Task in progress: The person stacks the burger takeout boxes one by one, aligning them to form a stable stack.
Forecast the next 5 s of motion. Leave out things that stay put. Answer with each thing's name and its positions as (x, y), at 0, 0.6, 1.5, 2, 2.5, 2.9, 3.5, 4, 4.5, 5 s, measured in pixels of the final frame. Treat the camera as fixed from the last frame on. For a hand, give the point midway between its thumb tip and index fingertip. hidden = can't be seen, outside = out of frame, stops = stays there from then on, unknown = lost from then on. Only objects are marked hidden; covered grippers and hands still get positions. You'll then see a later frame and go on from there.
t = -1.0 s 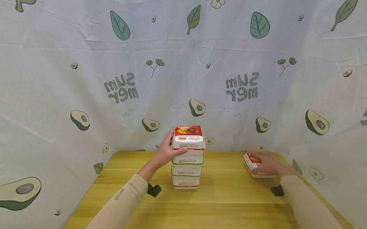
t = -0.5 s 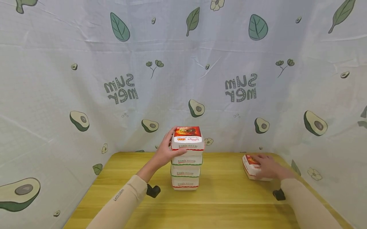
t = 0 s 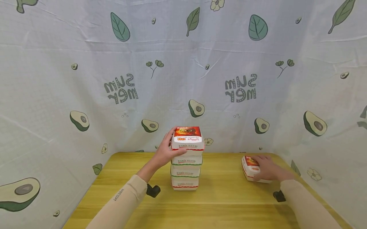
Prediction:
red-trimmed burger box: (255, 169) (255, 170) (255, 170) (253, 167) (251, 164) (250, 161) (245, 156) (238, 152) (232, 145) (227, 139)
right hand: (260, 170) (259, 171) (259, 170) (257, 167) (255, 164) (253, 161) (248, 158) (243, 154) (237, 147) (232, 140)

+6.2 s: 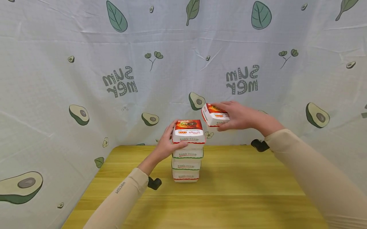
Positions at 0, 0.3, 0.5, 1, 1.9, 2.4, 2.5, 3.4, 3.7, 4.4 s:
red-trimmed burger box: (216, 116) (211, 115) (208, 115) (201, 114) (190, 117) stops
right hand: (221, 117) (216, 115) (213, 115) (204, 114) (190, 116) (188, 117) (188, 116) (191, 117) stops

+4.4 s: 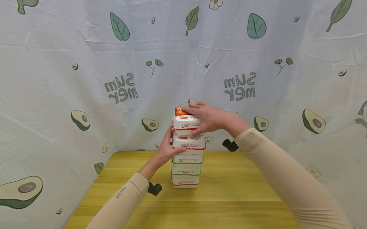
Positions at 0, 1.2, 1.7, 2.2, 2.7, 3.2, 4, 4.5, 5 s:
left hand: (187, 135) (186, 136) (186, 133) (186, 132) (187, 132) (186, 134) (184, 140) (185, 148) (186, 147)

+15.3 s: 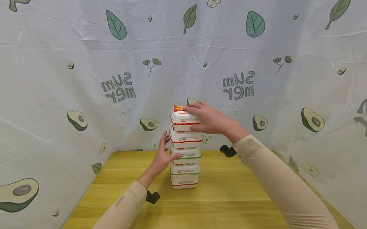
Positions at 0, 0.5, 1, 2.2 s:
left hand: (180, 142) (182, 135) stops

